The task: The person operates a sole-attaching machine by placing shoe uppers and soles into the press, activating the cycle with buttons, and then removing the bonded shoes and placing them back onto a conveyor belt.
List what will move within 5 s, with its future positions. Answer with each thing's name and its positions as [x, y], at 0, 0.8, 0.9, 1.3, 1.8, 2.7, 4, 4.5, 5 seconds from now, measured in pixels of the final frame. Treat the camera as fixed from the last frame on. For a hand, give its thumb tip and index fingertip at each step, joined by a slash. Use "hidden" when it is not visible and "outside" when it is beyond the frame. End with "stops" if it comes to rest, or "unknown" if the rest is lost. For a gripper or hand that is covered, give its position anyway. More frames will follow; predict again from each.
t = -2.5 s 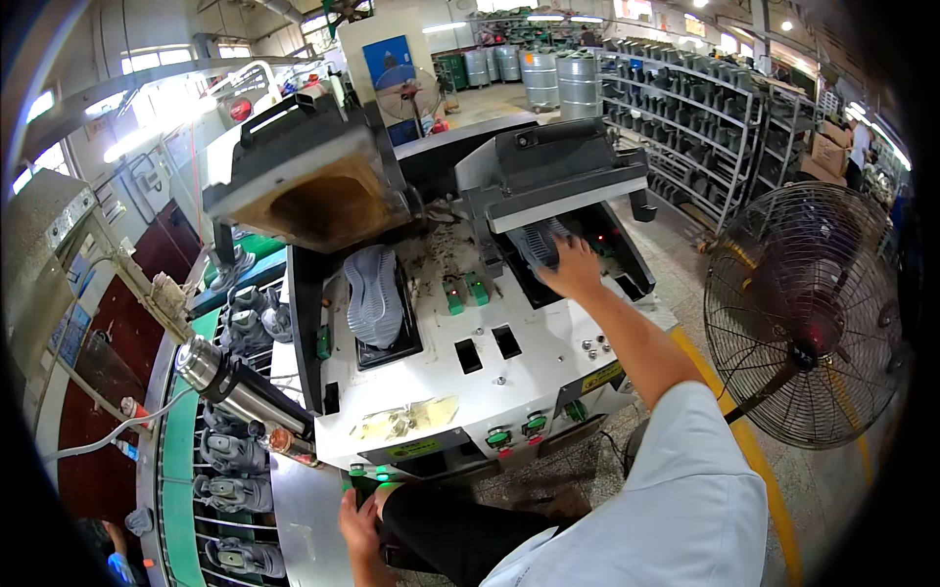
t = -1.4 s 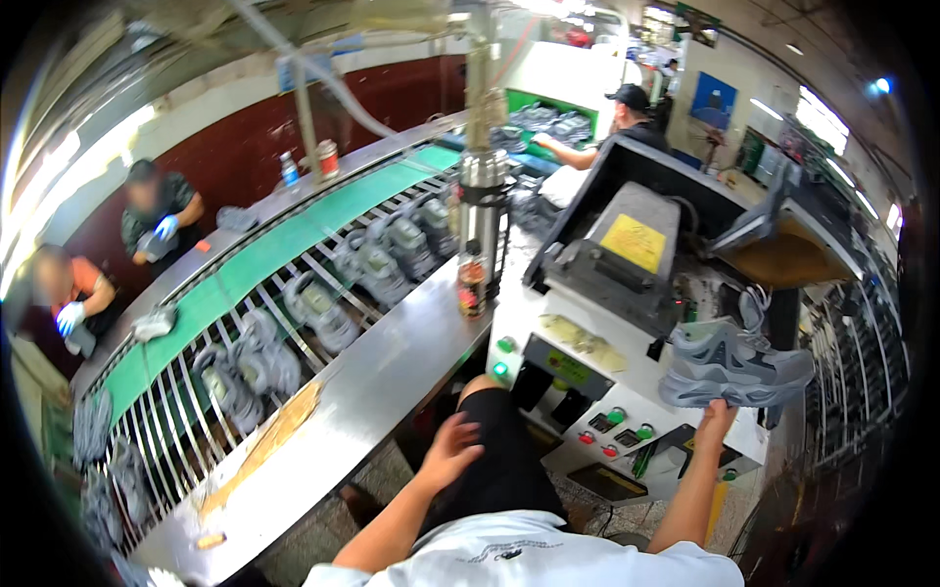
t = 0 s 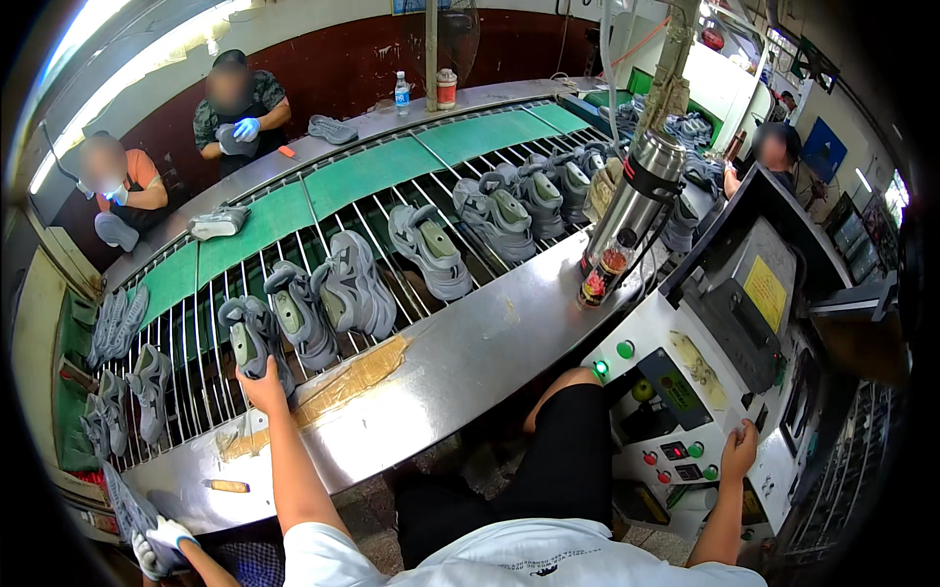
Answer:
gray sneaker with green last: [253, 338] [275, 337] stops
gray sneaker with green last: hidden [191, 373] [191, 373] [191, 373] [203, 348] [555, 464] [798, 392] [808, 399] [806, 399]
left hand: [266, 360]/[235, 368] [295, 394]/[267, 386] [298, 396]/[272, 388] [233, 400]/[210, 387] [203, 391]/[181, 355] [461, 433]/[490, 422] [462, 381]/[450, 380] [583, 414]/[581, 419] [682, 482]/[677, 482]
right hand: [737, 433]/[742, 425] [745, 433]/[749, 429] [745, 431]/[749, 426] [749, 431]/[752, 429] [756, 430]/[758, 430] [724, 429]/[727, 417] [817, 373]/[828, 374] [804, 437]/[814, 433] [730, 537]/[719, 545]

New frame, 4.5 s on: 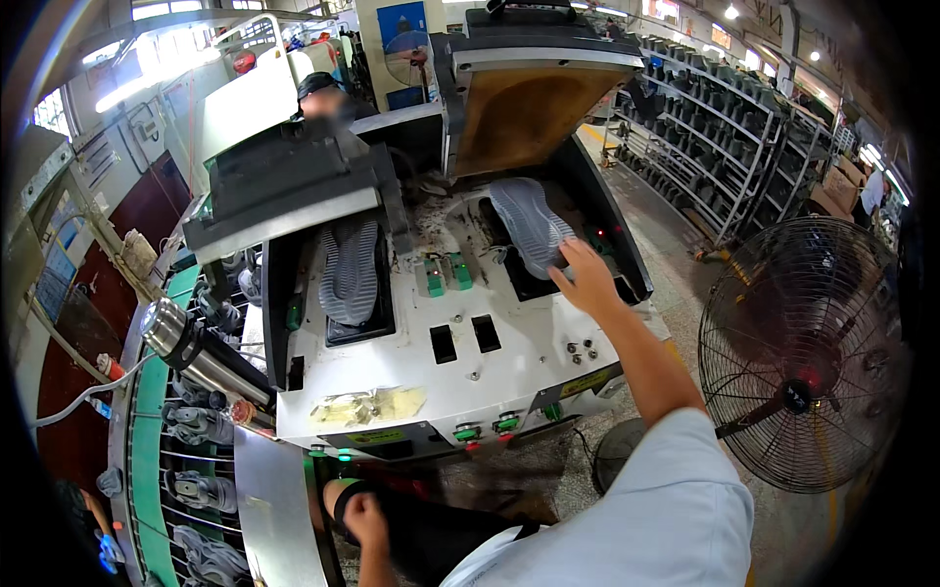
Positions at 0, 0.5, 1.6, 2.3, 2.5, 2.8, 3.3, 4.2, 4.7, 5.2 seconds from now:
gray sneaker with green last: [348, 273] [348, 273] [356, 258] [278, 527] outside outside outside outside stops
left hand: [369, 498]/[374, 501] [498, 442]/[500, 440] outside outside/[290, 573] outside outside outside outside stops
right hand: [556, 272]/[565, 252] [629, 375]/[628, 390] [346, 264]/[385, 231] [315, 522]/[286, 513] outside [295, 565]/[259, 550] [315, 417]/[296, 412] [306, 438]/[294, 430] stops

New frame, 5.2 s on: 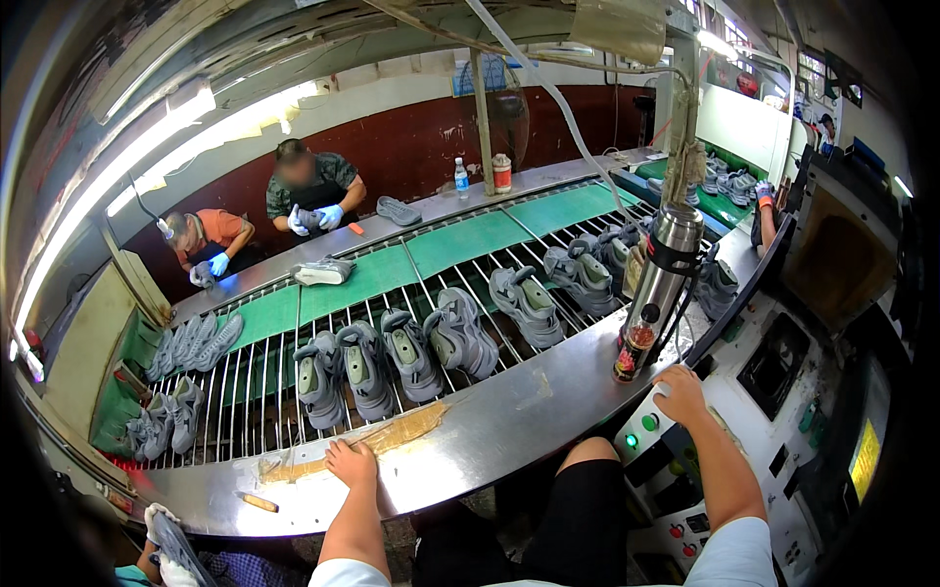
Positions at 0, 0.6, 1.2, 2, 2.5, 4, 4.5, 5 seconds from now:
gray sneaker with green last: hidden hidden hidden [861, 452] [861, 452] hidden [716, 488] [334, 530]
left hand: [359, 446]/[340, 442] [358, 446]/[340, 443] [354, 445]/[339, 445] [346, 443]/[334, 444] [345, 444]/[333, 445] [378, 467]/[360, 463] [605, 560]/[617, 487] [355, 566]/[317, 545]
right hand: [659, 396]/[658, 387] [658, 394]/[659, 387] [659, 400]/[660, 383] [673, 426]/[672, 423] [679, 425]/[679, 421] unknown

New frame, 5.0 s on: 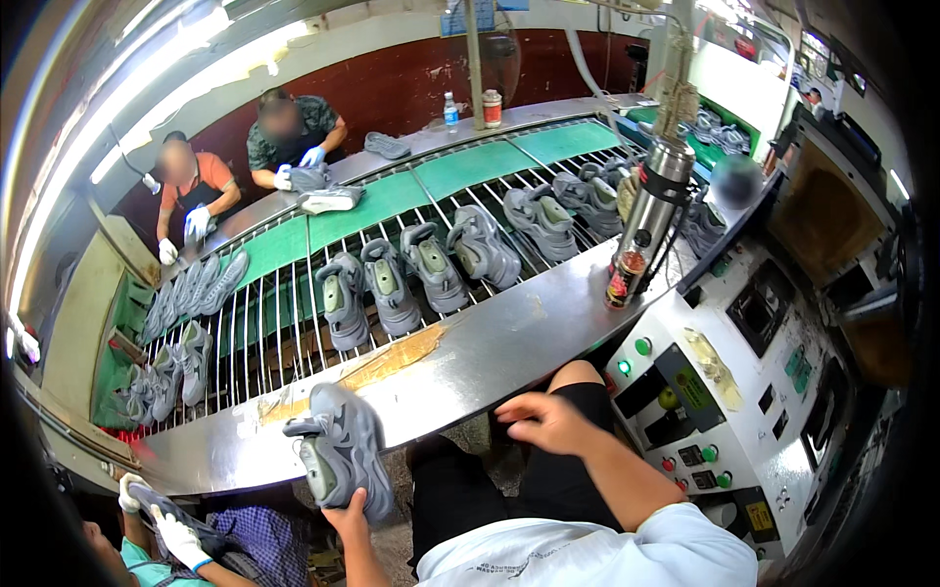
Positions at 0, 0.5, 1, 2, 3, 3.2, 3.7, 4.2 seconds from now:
gray sneaker with green last: [342, 452] [313, 361] [300, 320] [310, 305] stops
gray sneaker with green last: hidden hidden hidden [268, 243] [276, 235] [277, 235] [243, 300] [475, 394]
left hand: [363, 491]/[325, 473] [333, 383]/[299, 379] [312, 343]/[286, 336] [256, 336]/[252, 330] [253, 269]/[249, 243] [253, 265]/[248, 242] [199, 324]/[217, 324] [422, 435]/[467, 410]
right hand: [518, 429]/[507, 412] [668, 325]/[664, 304] [650, 334]/[647, 327] [658, 327]/[659, 324] [695, 340]/[695, 338] [693, 340]/[692, 336] [675, 323]/[673, 320] [610, 384]/[607, 347]

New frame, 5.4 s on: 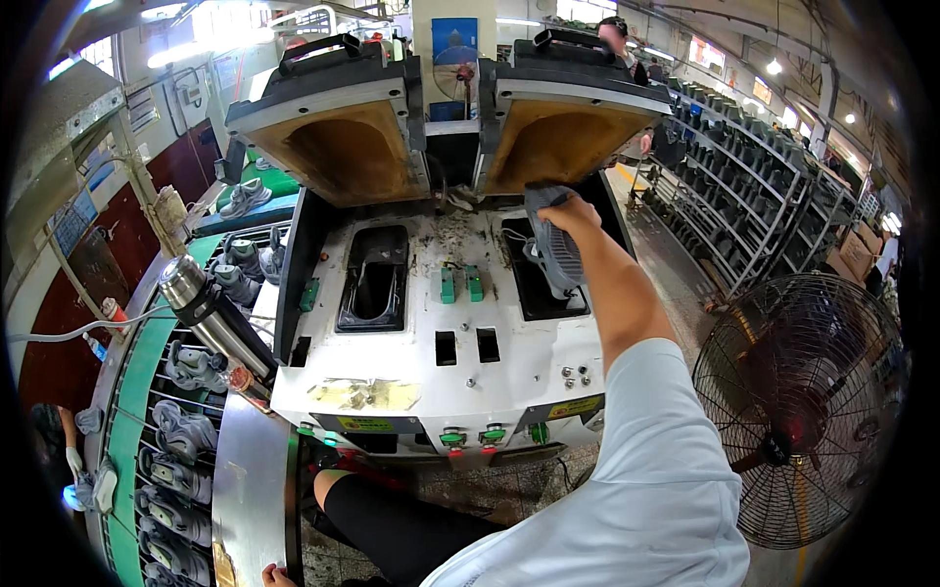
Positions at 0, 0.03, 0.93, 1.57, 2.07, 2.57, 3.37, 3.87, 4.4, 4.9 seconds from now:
gray sneaker with green last: [555, 238] [551, 241] [557, 262] stops
left hand: [275, 569]/[274, 563] [274, 570]/[274, 564] [500, 458]/[502, 453] [256, 534]/[263, 539] outside stops
right hand: [545, 221]/[569, 201] [540, 223]/[564, 203] [637, 403]/[633, 411] [429, 536]/[398, 527] unknown

